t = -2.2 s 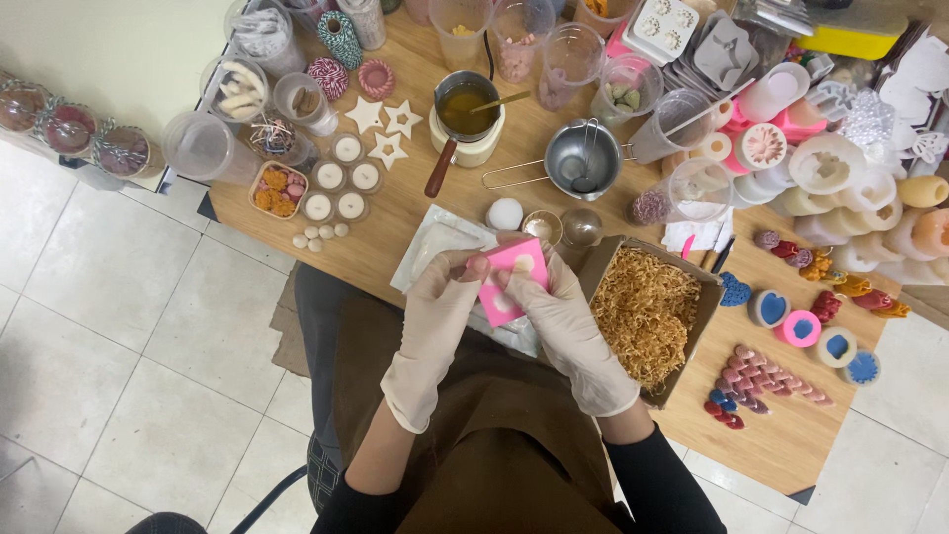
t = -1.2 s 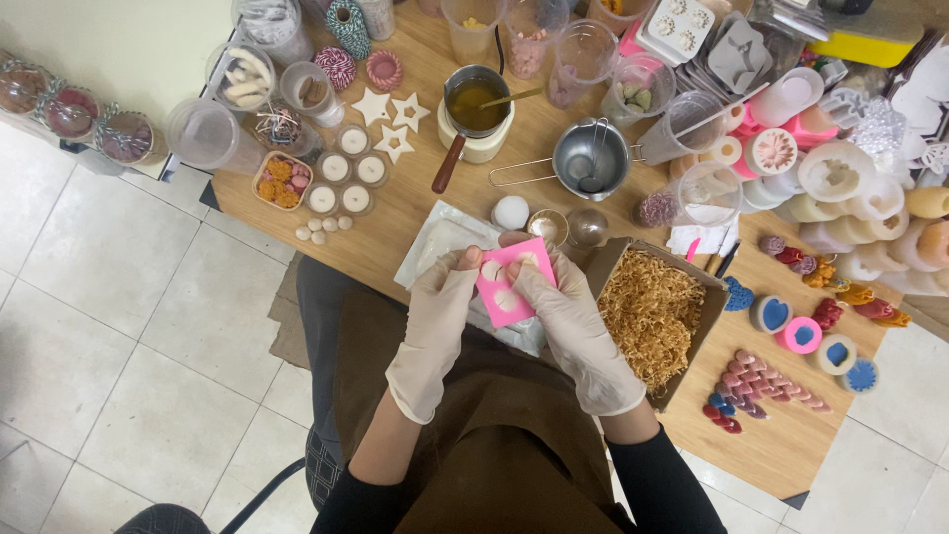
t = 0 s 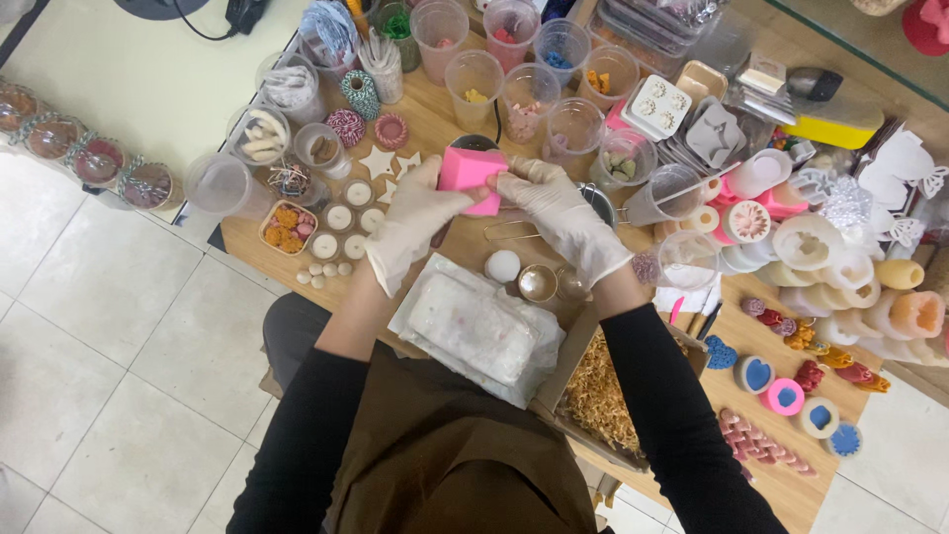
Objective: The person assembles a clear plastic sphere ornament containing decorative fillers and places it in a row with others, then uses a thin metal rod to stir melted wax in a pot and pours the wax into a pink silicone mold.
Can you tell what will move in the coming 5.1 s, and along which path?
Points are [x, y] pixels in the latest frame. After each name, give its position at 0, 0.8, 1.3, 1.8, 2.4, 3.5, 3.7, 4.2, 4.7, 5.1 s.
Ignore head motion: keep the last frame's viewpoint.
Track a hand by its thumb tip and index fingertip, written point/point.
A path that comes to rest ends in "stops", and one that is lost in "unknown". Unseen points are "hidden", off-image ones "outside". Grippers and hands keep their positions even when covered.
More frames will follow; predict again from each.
pink square silicone mold: [473, 178] [467, 146] [472, 153] [467, 152] [462, 151] [468, 207] [471, 181] [470, 148] [444, 146] [444, 190]
left hand: [479, 196]/[463, 179] [477, 142]/[467, 132] [472, 147]/[473, 138] [475, 134]/[467, 142] [452, 155]/[455, 129] [495, 231]/[464, 171] [496, 209]/[469, 146] [488, 156]/[469, 126] [460, 145]/[447, 123] [478, 218]/[427, 165]
right hand: [495, 177]/[490, 165] [482, 143]/[487, 133] [480, 148]/[492, 144] [483, 137]/[482, 148] [482, 156]/[478, 130] [493, 222]/[494, 192] [498, 191]/[494, 173] [505, 147]/[494, 148] [505, 140]/[491, 152] [506, 209]/[484, 207]

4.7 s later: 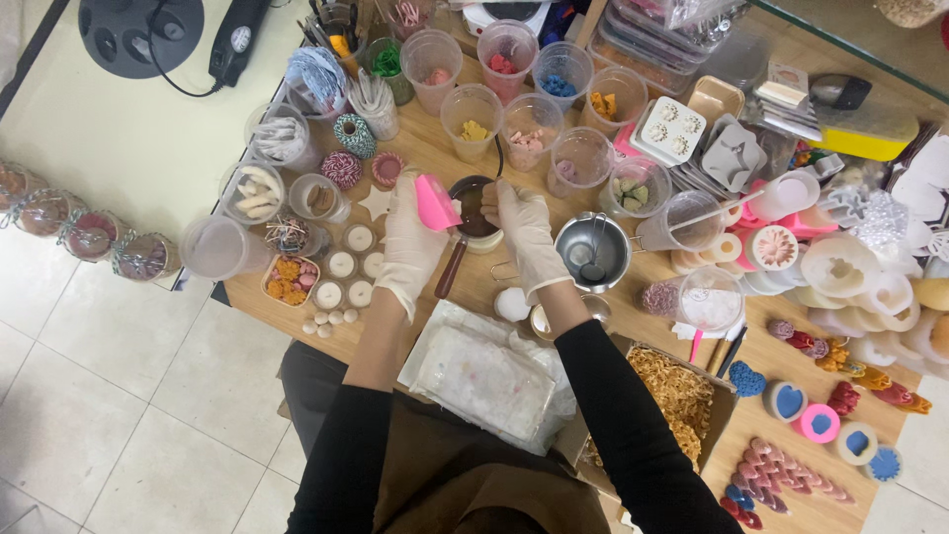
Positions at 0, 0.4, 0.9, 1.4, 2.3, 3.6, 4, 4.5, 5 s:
pink square silicone mold: [434, 203] [434, 269] [474, 410] [477, 423] [489, 388] [494, 350] [476, 251] [483, 238] [504, 240]
left hand: [451, 202]/[436, 179] [473, 295]/[414, 244] [461, 403]/[449, 380] [463, 403]/[466, 381] [466, 374]/[474, 360] [470, 329]/[481, 315] [459, 223]/[469, 238] [473, 214]/[471, 229] [498, 211]/[504, 213]
right hand: [501, 180]/[488, 192] [504, 275]/[480, 269] [509, 400]/[503, 366] [485, 443]/[497, 399] [508, 370]/[500, 353] [511, 339]/[507, 325] [493, 236]/[485, 237] [495, 214]/[492, 222] [508, 208]/[521, 222]

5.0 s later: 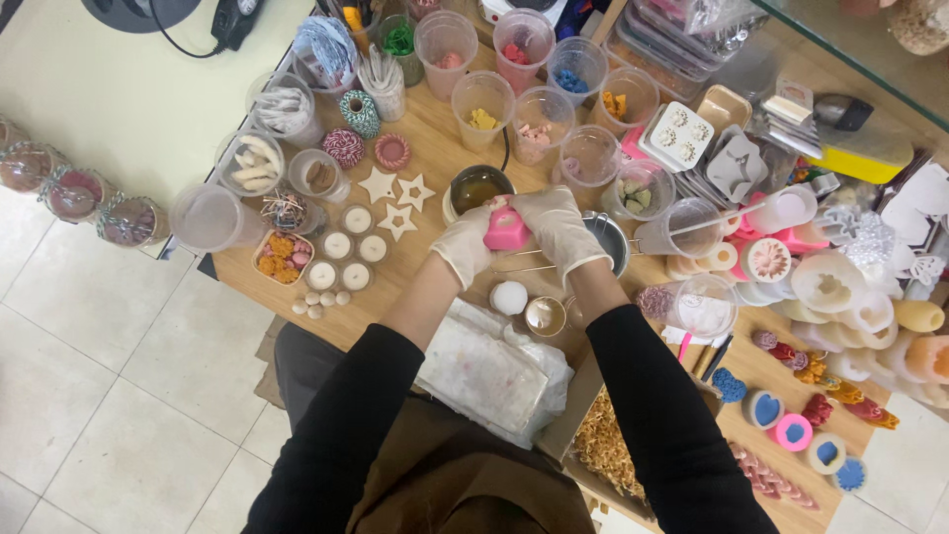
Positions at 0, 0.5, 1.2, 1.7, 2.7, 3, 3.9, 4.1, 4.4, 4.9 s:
pink square silicone mold: [506, 228] [512, 224] [509, 206] [510, 216] [525, 271] [526, 316] [490, 403] [487, 398] stops
left hand: [501, 199]/[507, 201] [500, 205]/[508, 205] [506, 186]/[514, 174] [508, 198]/[512, 185] [481, 244]/[511, 234] [493, 301]/[508, 272] [469, 384]/[474, 363] [465, 381]/[473, 364] [468, 381]/[475, 367] [471, 369]/[479, 370]
right hand: [515, 196]/[525, 211] [512, 195]/[529, 208] [504, 159]/[512, 147] [496, 167]/[509, 161] [537, 252]/[532, 228] [542, 297]/[537, 273] [519, 400]/[509, 372] [508, 393]/[503, 378] [507, 389]/[503, 381] [519, 382]/[509, 368]

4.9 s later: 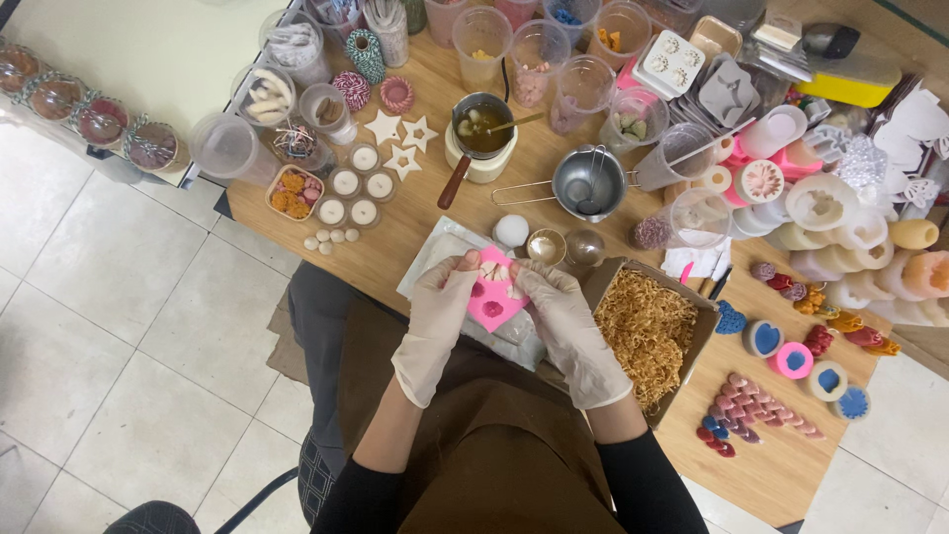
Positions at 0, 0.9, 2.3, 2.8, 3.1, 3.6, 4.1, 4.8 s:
pink square silicone mold: [495, 288] [519, 235] [543, 144] [533, 144] [539, 150] [537, 150] [542, 148] [536, 172]
left hand: [476, 256]/[484, 268] [497, 220]/[508, 223] [521, 139]/[536, 140] [515, 129]/[530, 130] [522, 134]/[528, 133] [516, 136]/[527, 135] [523, 142]/[541, 133] [513, 161]/[520, 155]
right hand: [521, 274]/[511, 266] [541, 216]/[532, 217] [528, 98]/[549, 102] [519, 109]/[539, 115] [532, 122]/[538, 123] [519, 130]/[538, 119] [521, 118]/[537, 115] [540, 131]/[535, 137]

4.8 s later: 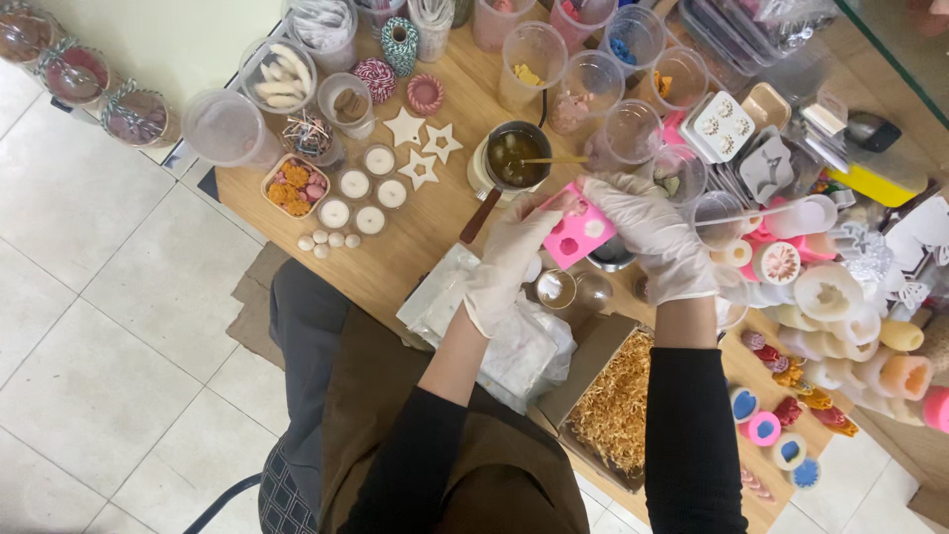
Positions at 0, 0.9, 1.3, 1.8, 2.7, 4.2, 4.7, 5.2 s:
pink square silicone mold: [575, 225] [555, 233] [560, 241] [577, 226] [571, 168] [590, 190] [572, 266] [556, 270]
left hand: [555, 211]/[560, 201] [533, 217]/[540, 209] [542, 212]/[544, 210] [549, 208]/[561, 205] [550, 160]/[567, 154] [558, 176]/[568, 160] [546, 239]/[557, 232] [543, 250]/[548, 246]
right hand: [590, 185]/[580, 185] [592, 218]/[582, 214] [577, 221]/[568, 223] [593, 199]/[585, 208] [556, 135]/[584, 135] [610, 162]/[602, 159] [627, 273]/[616, 252] [588, 261]/[579, 256]

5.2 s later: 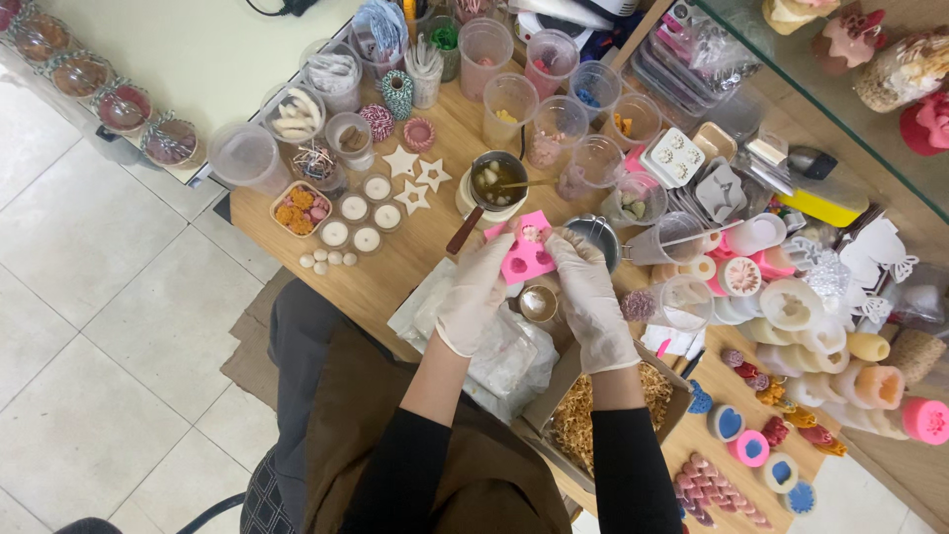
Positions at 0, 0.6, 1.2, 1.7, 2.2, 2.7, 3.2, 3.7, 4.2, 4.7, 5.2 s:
pink square silicone mold: [523, 248] [527, 205] [530, 190] [530, 186] [527, 186] [525, 183] [524, 190] [530, 201] [522, 202] [530, 178] [495, 172]
left hand: [510, 228]/[516, 228] [511, 204]/[530, 205] [525, 184]/[532, 177] [520, 183]/[529, 175] [518, 178]/[525, 170] [513, 177]/[524, 171] [508, 178]/[519, 172] [521, 186]/[515, 183] [492, 191]/[503, 177] [496, 185]/[514, 205] [424, 212]/[423, 200]
right hand: [550, 238]/[543, 236] [532, 181]/[546, 181] [513, 155]/[533, 153] [508, 153]/[528, 145] [506, 147]/[523, 143] [506, 160]/[533, 155] [508, 162]/[534, 160] [561, 193]/[555, 187] [533, 240]/[544, 200] [528, 195]/[548, 162] [499, 195]/[497, 149]

